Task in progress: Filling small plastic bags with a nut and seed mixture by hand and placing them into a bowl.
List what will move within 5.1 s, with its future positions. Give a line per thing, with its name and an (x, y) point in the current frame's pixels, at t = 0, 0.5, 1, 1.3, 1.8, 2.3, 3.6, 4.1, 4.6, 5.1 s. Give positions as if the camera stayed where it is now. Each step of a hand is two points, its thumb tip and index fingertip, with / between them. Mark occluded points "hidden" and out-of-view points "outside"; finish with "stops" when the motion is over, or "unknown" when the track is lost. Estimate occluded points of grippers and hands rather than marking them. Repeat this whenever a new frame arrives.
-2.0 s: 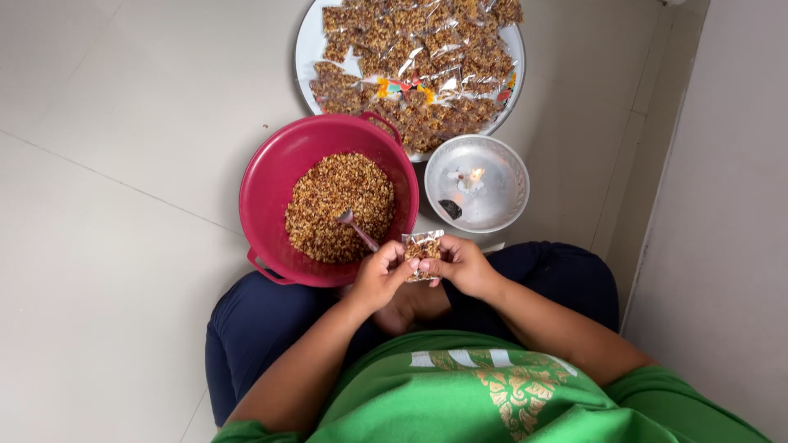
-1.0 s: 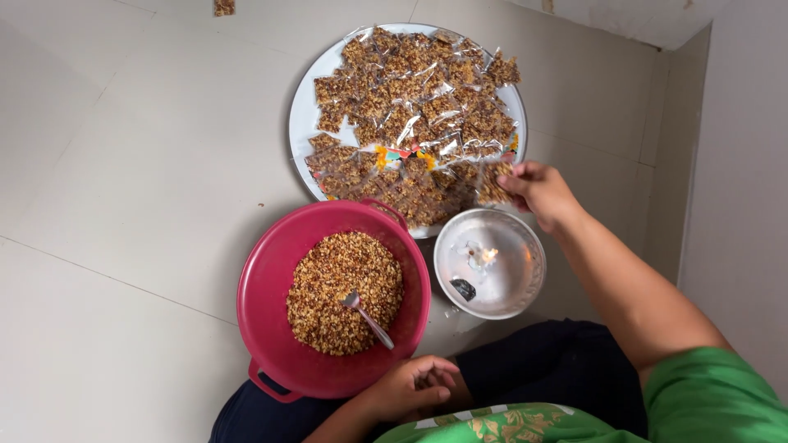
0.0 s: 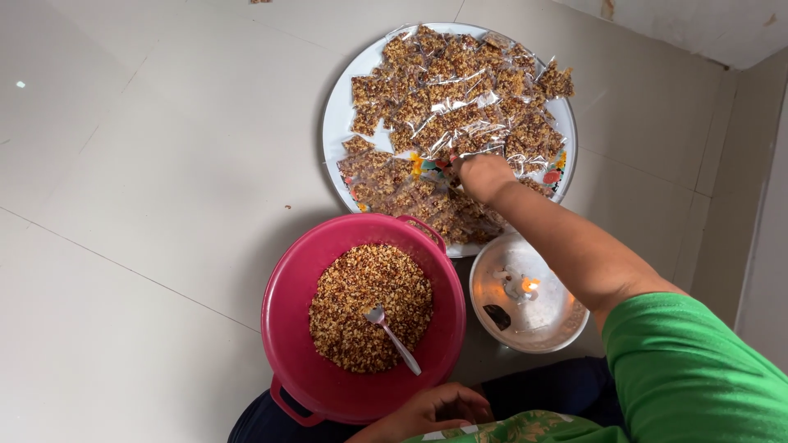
small clear bag of nut mix: hidden (465, 178) (489, 321) (477, 359) (469, 342) (471, 348) (475, 352) (476, 346) (473, 344) (468, 355)
left hand: (467, 425)/(484, 404) (467, 424)/(483, 402) (453, 382)/(439, 315) (466, 342)/(466, 337) (466, 333)/(465, 327) (458, 329)/(463, 321) (466, 339)/(469, 333) (467, 339)/(472, 333) (468, 338)/(467, 337) (457, 335)/(457, 331)
right hand: (475, 179)/(473, 175) (467, 173)/(469, 180) (514, 298)/(503, 303) (494, 338)/(488, 329) (477, 330)/(477, 325) (483, 323)/(476, 310) (487, 340)/(486, 334) (478, 336)/(480, 337) (477, 334)/(480, 338) (485, 325)/(481, 324)

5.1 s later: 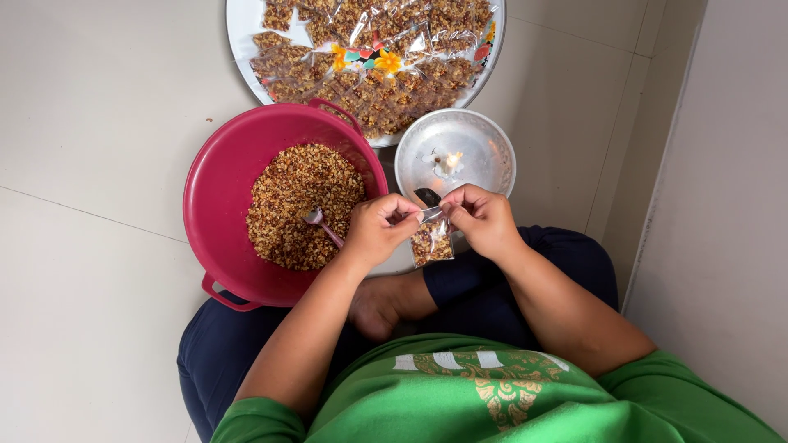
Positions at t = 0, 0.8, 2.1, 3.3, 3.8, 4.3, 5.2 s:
small clear bag of nut mix: (431, 239) (424, 234) (473, 217) (468, 211) (438, 216) stops
left hand: (419, 220)/(418, 216) (419, 224)/(420, 216) (450, 217)/(452, 213) (442, 203)/(442, 205) (414, 194)/(411, 193) (410, 197)/(408, 197) (410, 199)/(408, 197)
right hand: (446, 209)/(442, 208) (430, 221)/(433, 222) (472, 192)/(475, 191) (465, 185)/(467, 182) (447, 191)/(453, 185) (444, 189)/(466, 182) (445, 191)/(468, 187)

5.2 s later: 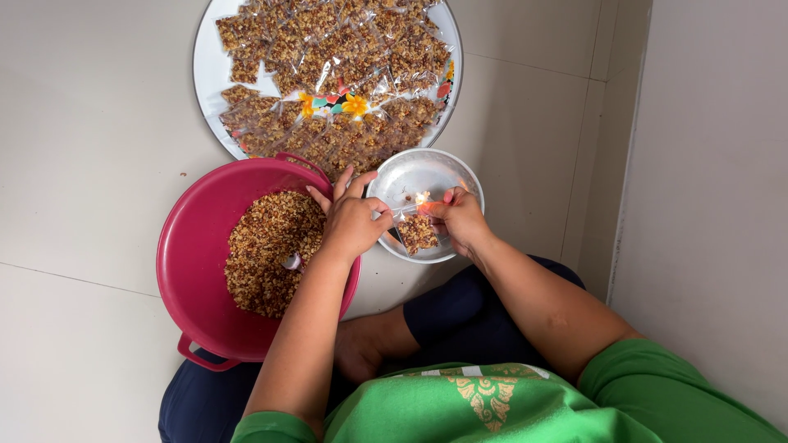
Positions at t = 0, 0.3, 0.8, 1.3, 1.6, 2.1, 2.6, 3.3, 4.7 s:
small clear bag of nut mix: (416, 230) (417, 230) (419, 230) (421, 229) (426, 229) (415, 242) (401, 261) (401, 262) (405, 241)
left hand: (389, 215)/(389, 214) (391, 212)/(390, 212) (393, 211)/(392, 212) (399, 209)/(397, 206) (402, 207)/(400, 204) (392, 228)/(391, 227) (387, 246)/(383, 250) (394, 248)/(389, 248) (404, 218)/(398, 213)
right hand: (426, 205)/(448, 200) (427, 206)/(450, 198) (427, 206)/(451, 199) (436, 207)/(458, 200) (441, 206)/(463, 199) (429, 220)/(429, 209) (399, 243)/(400, 234) (415, 247)/(415, 242) (424, 221)/(432, 219)

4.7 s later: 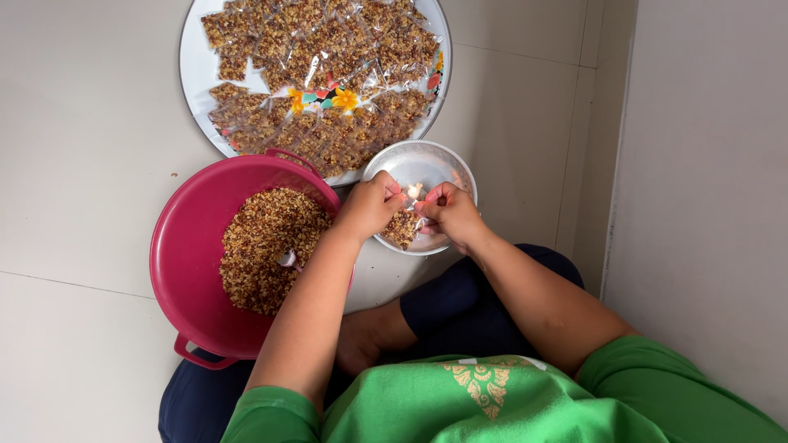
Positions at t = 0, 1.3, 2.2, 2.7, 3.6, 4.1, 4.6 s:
small clear bag of nut mix: (401, 225) (404, 224) (396, 222) (406, 236) (419, 227) (427, 224) (424, 221)
left hand: (400, 202)/(394, 198) (403, 201)/(395, 199) (389, 200)/(385, 194) (385, 203)/(391, 209) (397, 228)/(397, 221) stops
right hand: (420, 205)/(428, 203) (422, 205)/(435, 203) (414, 203)/(430, 196) (411, 219)/(430, 204) (423, 210)/(427, 213) (430, 204)/(431, 207) (428, 203)/(428, 207)

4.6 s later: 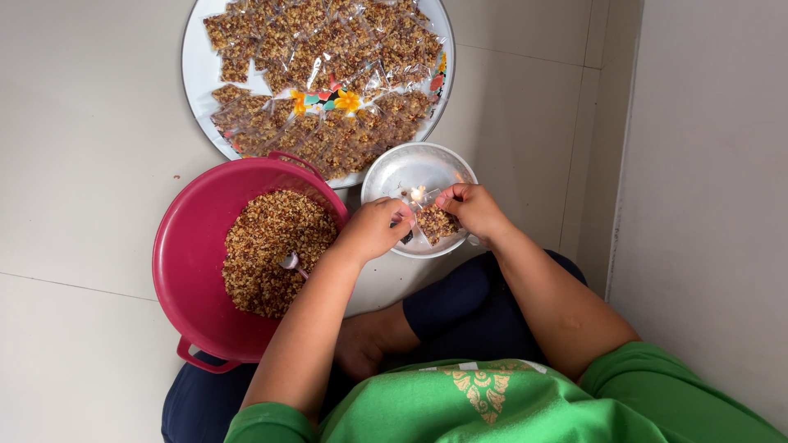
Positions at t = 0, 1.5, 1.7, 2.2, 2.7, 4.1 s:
small clear bag of nut mix: (435, 219) (427, 225) (428, 224) (439, 217) (434, 225) (400, 264)
left hand: (409, 225)/(408, 218) (399, 226)/(390, 227) (400, 227)/(394, 227) (401, 230)/(394, 231) (401, 238)/(393, 220) (412, 289)/(403, 274)
right hand: (439, 201)/(439, 205) (428, 206)/(429, 210) (429, 205)/(430, 208) (443, 198)/(443, 202) (445, 215)/(446, 213) (411, 270)/(413, 268)

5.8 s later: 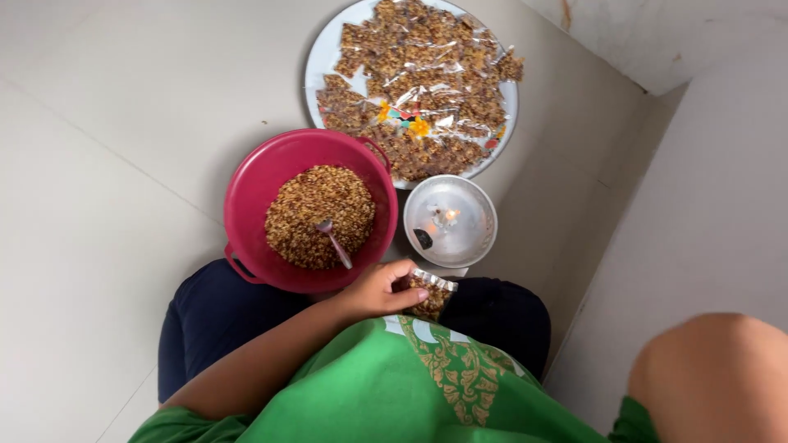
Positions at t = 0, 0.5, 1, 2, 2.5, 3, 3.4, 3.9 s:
small clear bag of nut mix: (430, 295) (430, 300) (434, 297) (447, 95) hidden hidden hidden hidden
small clear bag of nut mix: hidden hidden hidden hidden (330, 138) (380, 118) (414, 215) (422, 244)
left hand: (425, 299)/(420, 290) (430, 301)/(425, 296) (430, 302)/(429, 292) (253, 363)/(244, 352) unknown

